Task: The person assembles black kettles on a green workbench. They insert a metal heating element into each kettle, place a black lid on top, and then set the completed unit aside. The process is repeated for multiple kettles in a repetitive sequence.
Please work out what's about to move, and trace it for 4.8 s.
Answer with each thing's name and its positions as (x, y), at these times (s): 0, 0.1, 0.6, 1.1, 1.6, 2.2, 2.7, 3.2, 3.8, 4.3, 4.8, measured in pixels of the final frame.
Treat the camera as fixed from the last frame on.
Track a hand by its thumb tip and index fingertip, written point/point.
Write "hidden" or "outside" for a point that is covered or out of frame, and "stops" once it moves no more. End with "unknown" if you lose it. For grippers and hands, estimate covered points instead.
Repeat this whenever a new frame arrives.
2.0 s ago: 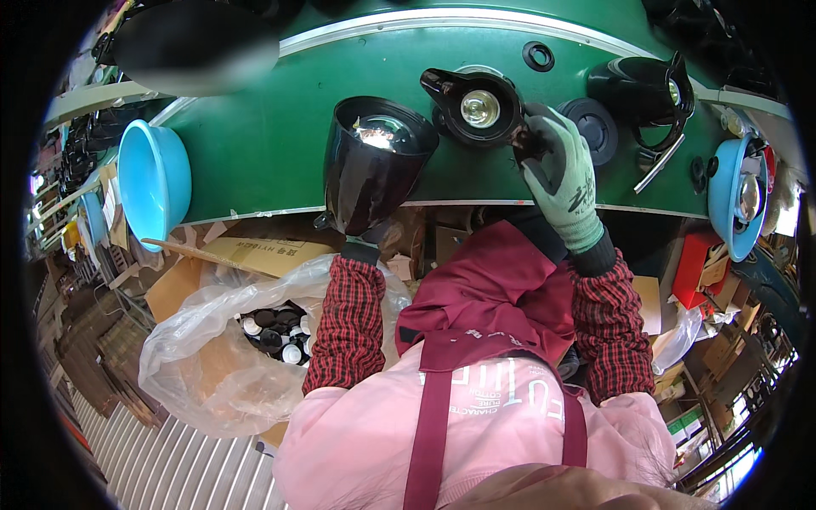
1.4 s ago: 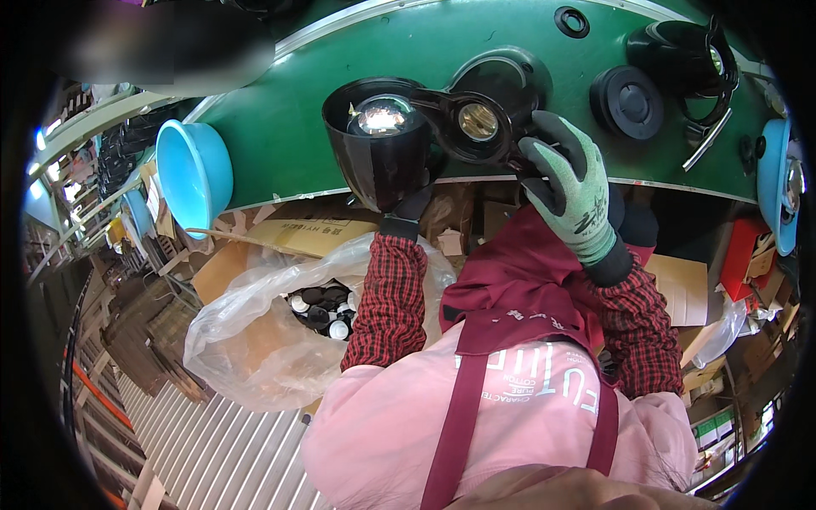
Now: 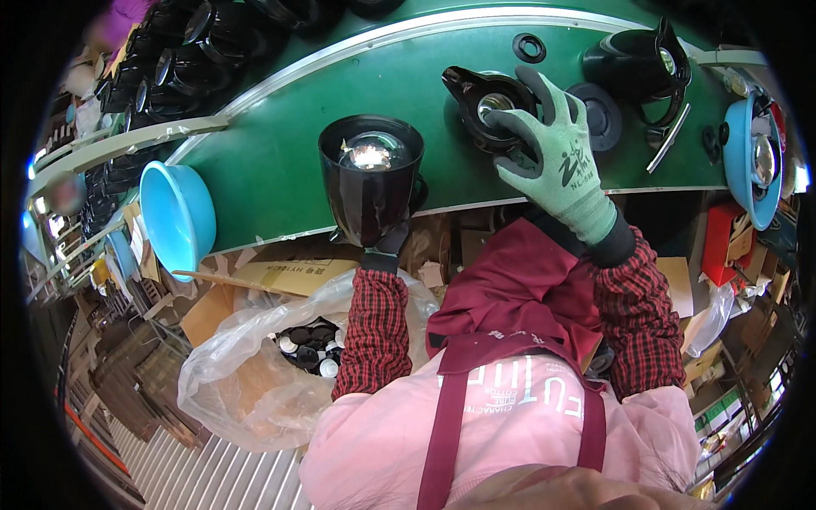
black kettle: (491, 110) (487, 111) (492, 110) (490, 109) (488, 24) outside stops
black kettle: (371, 178) (369, 182) (371, 177) (363, 178) (369, 179) (374, 171) (465, 214) (483, 332) (509, 366) (512, 373) (509, 363)
round black kettle base: (594, 116) (594, 116) (594, 116) (594, 116) (594, 116) (578, 106) (591, 111) (579, 335) (603, 344) (600, 354) (596, 358)
left hand: (403, 209)/(393, 188) (399, 209)/(389, 189) (381, 204)/(386, 185) (381, 209)/(383, 189) (395, 205)/(387, 183) (405, 197)/(399, 172) (443, 242)/(436, 209) (465, 309)/(474, 275) (454, 343)/(455, 308) (450, 340)/(477, 324) (452, 343)/(460, 307)
right hand: (507, 159)/(493, 112) (505, 161)/(491, 113) (505, 163)/(492, 113) (503, 166)/(507, 104) (522, 48)/(531, 30) (552, 114)/(585, 77) (569, 142)/(609, 89) (552, 407)/(605, 352) (610, 414)/(620, 344) (600, 434)/(618, 354) (572, 438)/(617, 359)

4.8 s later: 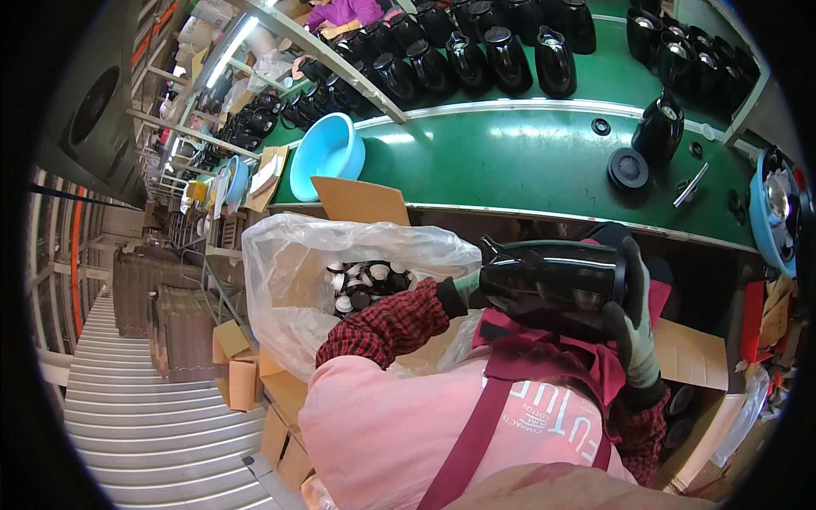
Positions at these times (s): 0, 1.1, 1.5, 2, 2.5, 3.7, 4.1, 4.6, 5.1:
black kettle: (552, 283) (551, 275) (560, 282) (569, 272) (562, 271) (593, 329) (592, 346) (587, 345) (570, 350)
round black kettle base: (622, 287) (632, 276) (641, 285) (650, 287) (645, 281) hidden hidden hidden hidden
left hand: (507, 293)/(523, 269) (506, 282)/(526, 268) (526, 255)/(542, 235) (538, 240)/(551, 215) (538, 260)/(546, 220) (589, 364)/(604, 325) (602, 367)/(617, 322) (593, 370)/(610, 337) (561, 279)/(559, 259)
right hand: (601, 314)/(631, 242) (610, 309)/(638, 244) (656, 267)/(633, 235) (644, 273)/(637, 243) (637, 267)/(635, 230) (581, 334)/(613, 300) (581, 341)/(612, 305) (581, 342)/(618, 310) (588, 339)/(618, 309)

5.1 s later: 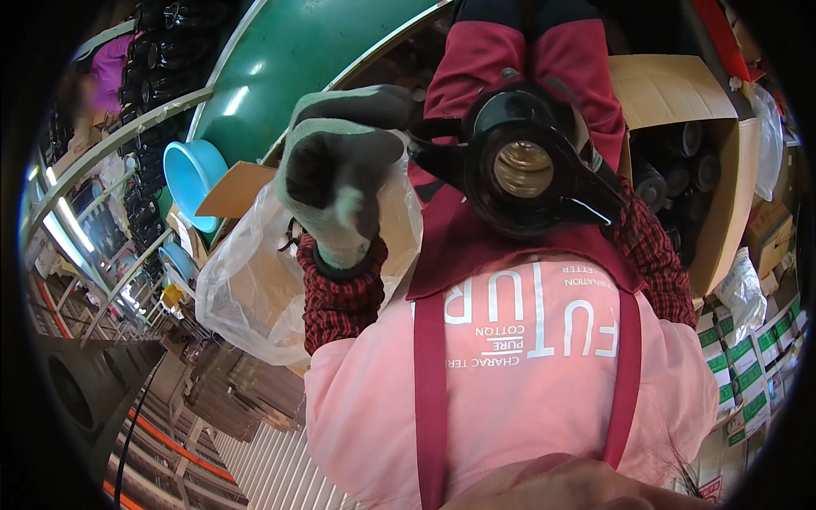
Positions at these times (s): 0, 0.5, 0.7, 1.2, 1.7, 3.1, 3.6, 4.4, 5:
black kettle: (523, 159) (519, 143) (532, 93) (537, 58) (530, 84) stops
round black kettle base: hidden hidden (590, 79) (538, 31) (531, 58) stops
metal T-handle wrench: outside outside outside outside outside (535, 35) (510, 45) (522, 30) (526, 17)
left hand: (387, 152)/(370, 123) (498, 216)/(492, 115) (499, 178)/(462, 50) (539, 79)/(503, 5) outside outside (505, 50)/(479, 34) (499, 53)/(531, 41) (549, 48)/(564, 45)
right hand: (531, 141)/(541, 85) (540, 126)/(530, 86) (588, 69)/(566, 39) outside outside outside (496, 17)/(489, 5) (523, 68)/(555, 72) (502, 44)/(516, 61)

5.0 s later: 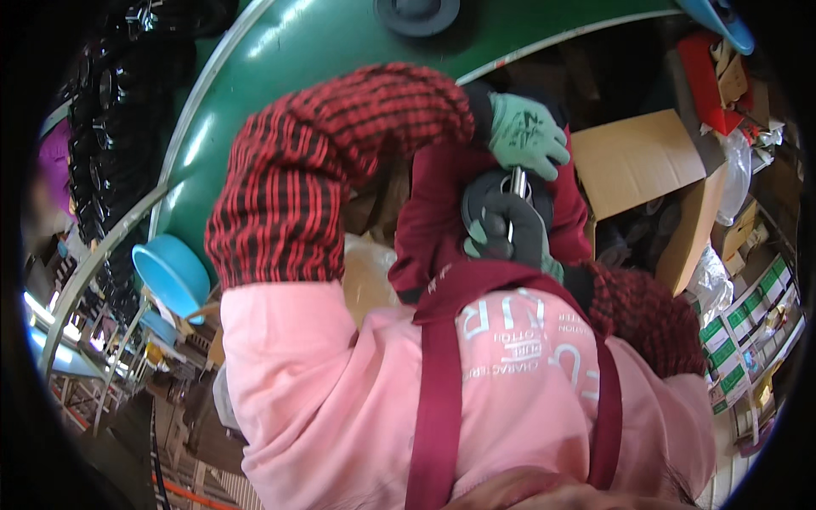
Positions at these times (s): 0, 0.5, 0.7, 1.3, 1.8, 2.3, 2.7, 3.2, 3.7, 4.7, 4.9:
black kettle: (504, 217) (512, 211) (514, 216) (378, 172) (340, 133) (340, 98) (322, 112) (321, 124) (323, 124) (323, 124) (313, 124)
round black kettle base: (504, 207) (526, 192) (525, 197) hidden hidden hidden hidden hidden hidden hidden hidden
metal T-handle wrench: (516, 194) (534, 94) (538, 57) outside stops
black and white kettle lid: hidden hidden hidden hidden hidden hidden hidden (313, 282) (320, 297) (280, 150) (273, 157)
left hand: (526, 173)/(542, 170) (489, 251)/(513, 178) (505, 257)/(514, 195) (318, 190)/(373, 150) (323, 246)/(308, 238) (335, 282)/(324, 290) (305, 280)/(292, 297) (311, 276)/(298, 290) (326, 313)/(319, 290) (305, 160)/(279, 83) (259, 100)/(205, 78)
right hand: (485, 208)/(498, 228) outside outside/(507, 2) (450, 215)/(441, 180) (393, 146)/(386, 125) (405, 104)/(397, 78) (377, 138)/(381, 99) (375, 151)/(377, 117) (373, 157)/(377, 121) (356, 159)/(360, 128) (358, 155)/(363, 126)

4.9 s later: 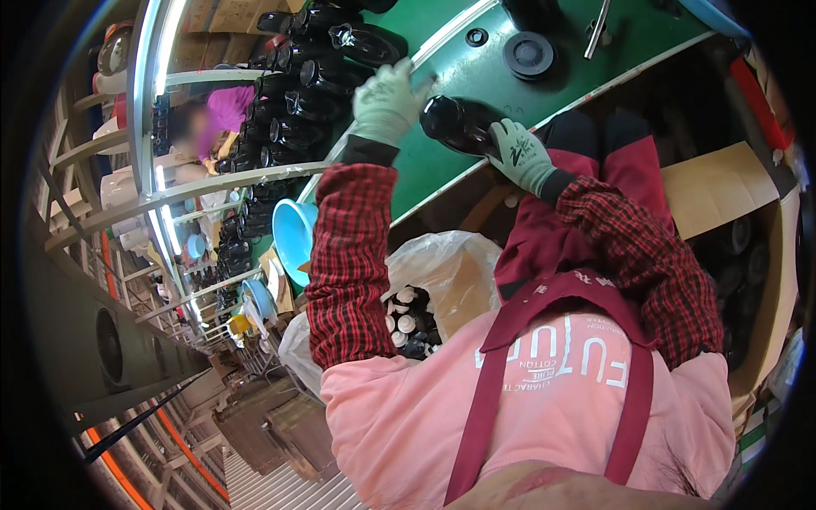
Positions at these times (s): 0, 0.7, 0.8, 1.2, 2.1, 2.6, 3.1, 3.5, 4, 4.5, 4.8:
black kettle: (463, 125) (458, 134) (456, 144) (412, 65) (345, 80) stops
black kettle: hidden hidden hidden hidden outside (459, 26) (524, 207) (488, 221) (464, 211) (463, 215) (475, 220)
round black kettle base: (529, 55) (529, 55) (529, 55) (529, 55) (529, 55) (529, 55) (529, 55) (529, 55) (519, 77) (494, 168) (518, 182)
black and white kettle lid: (437, 116) (434, 125) (443, 134) (421, 46) (308, 61) stops
left hand: (438, 79)/(410, 67) (458, 155)/(452, 105) (457, 160)/(469, 114) (448, 131)/(468, 96) (507, 150)/(467, 131) (437, 126)/(458, 105) (497, 239)/(497, 212) (489, 237)/(482, 218) (485, 236)/(467, 213) (473, 250)/(451, 228) (480, 247)/(461, 216)
right hand: (488, 152)/(494, 133) (496, 146)/(493, 123) (503, 141)/(495, 120) (489, 56)/(493, 54) outside (537, 12)/outside (568, 179)/(546, 140) (507, 107)/(506, 79) (518, 101)/(504, 59) (504, 205)/(480, 127) (520, 230)/(504, 145)

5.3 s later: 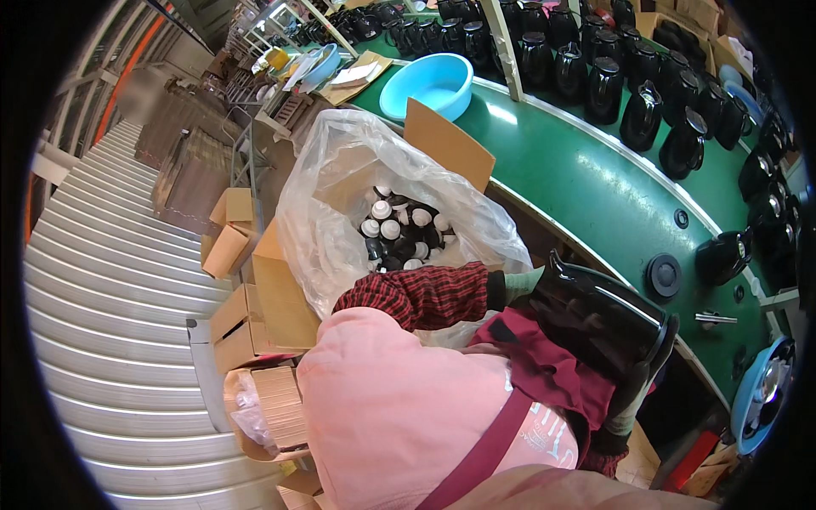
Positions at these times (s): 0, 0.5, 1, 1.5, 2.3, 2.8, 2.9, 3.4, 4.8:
black kettle: (599, 319) (603, 318) (619, 315) (613, 312) (583, 319) (568, 270) (567, 274) (589, 291) (610, 314)
round black kettle base: (663, 351) (663, 352) (674, 352) (672, 360) (617, 367) (660, 354) (656, 334) (655, 340) (656, 368)
left hand: (557, 307)/(577, 281) (564, 306)/(583, 283) (584, 292)/(598, 272) (586, 275)/(612, 250) (574, 290)/(615, 275) (539, 287)/(562, 261) (545, 292)/(570, 269) (543, 275)/(562, 259) (581, 280)/(596, 262)
right hand: (641, 370)/(665, 332) (641, 369)/(661, 344) (649, 374)/(674, 351) (630, 360)/(651, 331) (636, 327)/(618, 310) (669, 354)/(691, 333) (657, 331)/(683, 304) (656, 338)/(680, 311) (662, 360)/(661, 331)

